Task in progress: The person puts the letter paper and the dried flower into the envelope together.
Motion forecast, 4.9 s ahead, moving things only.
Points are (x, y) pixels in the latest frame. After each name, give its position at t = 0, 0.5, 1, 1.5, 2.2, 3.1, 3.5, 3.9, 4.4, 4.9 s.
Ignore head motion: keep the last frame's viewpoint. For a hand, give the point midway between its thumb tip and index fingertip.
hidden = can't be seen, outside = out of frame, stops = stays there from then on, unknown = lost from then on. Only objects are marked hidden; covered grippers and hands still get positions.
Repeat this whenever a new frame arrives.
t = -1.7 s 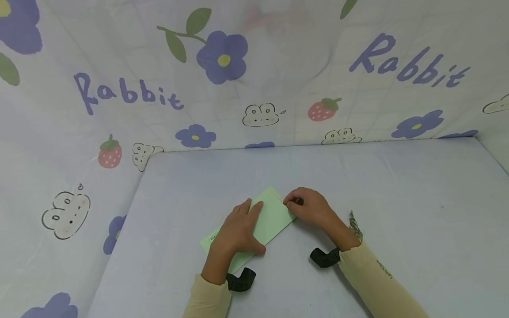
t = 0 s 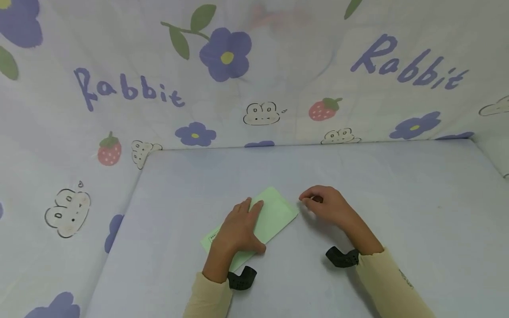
dried flower sprig: (355, 228) (355, 228) (355, 228) (360, 244) (362, 242) (361, 229) (362, 224) (357, 220) (354, 214) (349, 208)
right hand: (304, 197) (334, 200) (351, 223) (348, 221) (349, 219) (346, 210) (345, 207) (343, 201) (343, 194) (343, 187)

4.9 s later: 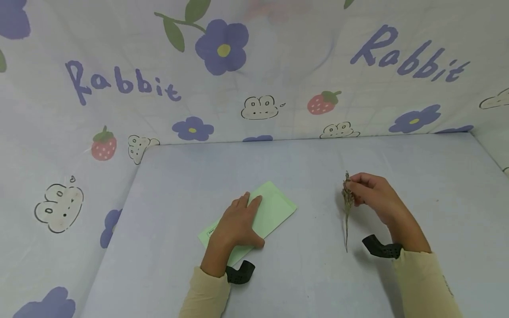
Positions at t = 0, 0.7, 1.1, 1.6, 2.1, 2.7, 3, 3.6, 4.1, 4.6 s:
dried flower sprig: (348, 203) (340, 191) (334, 185) (328, 183) (322, 183) (313, 187) (311, 188) stops
right hand: (342, 182) (343, 173) (344, 171) (339, 173) (335, 173) (326, 176) stops

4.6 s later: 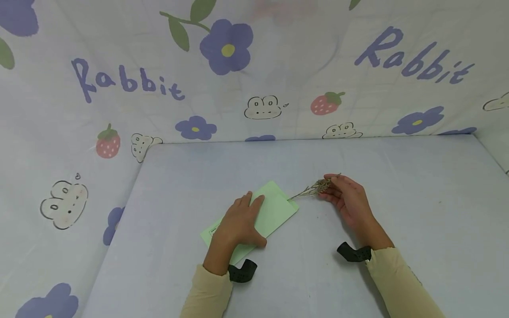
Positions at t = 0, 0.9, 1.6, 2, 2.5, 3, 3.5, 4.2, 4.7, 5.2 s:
dried flower sprig: (311, 189) (309, 190) (306, 190) (305, 190) (304, 190) (302, 191) (299, 191) (296, 193) (293, 193) (291, 193)
right hand: (325, 176) (323, 177) (323, 178) (322, 178) (319, 177) (317, 177) (313, 177) (309, 179) (302, 181) (302, 182)

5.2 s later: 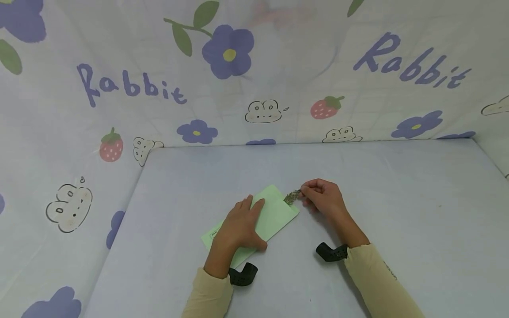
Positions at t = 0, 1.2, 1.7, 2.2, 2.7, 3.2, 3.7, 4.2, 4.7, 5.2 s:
right hand: (302, 186) (299, 190) (296, 189) (299, 183) (298, 184) (298, 185) (295, 185) (292, 188) stops

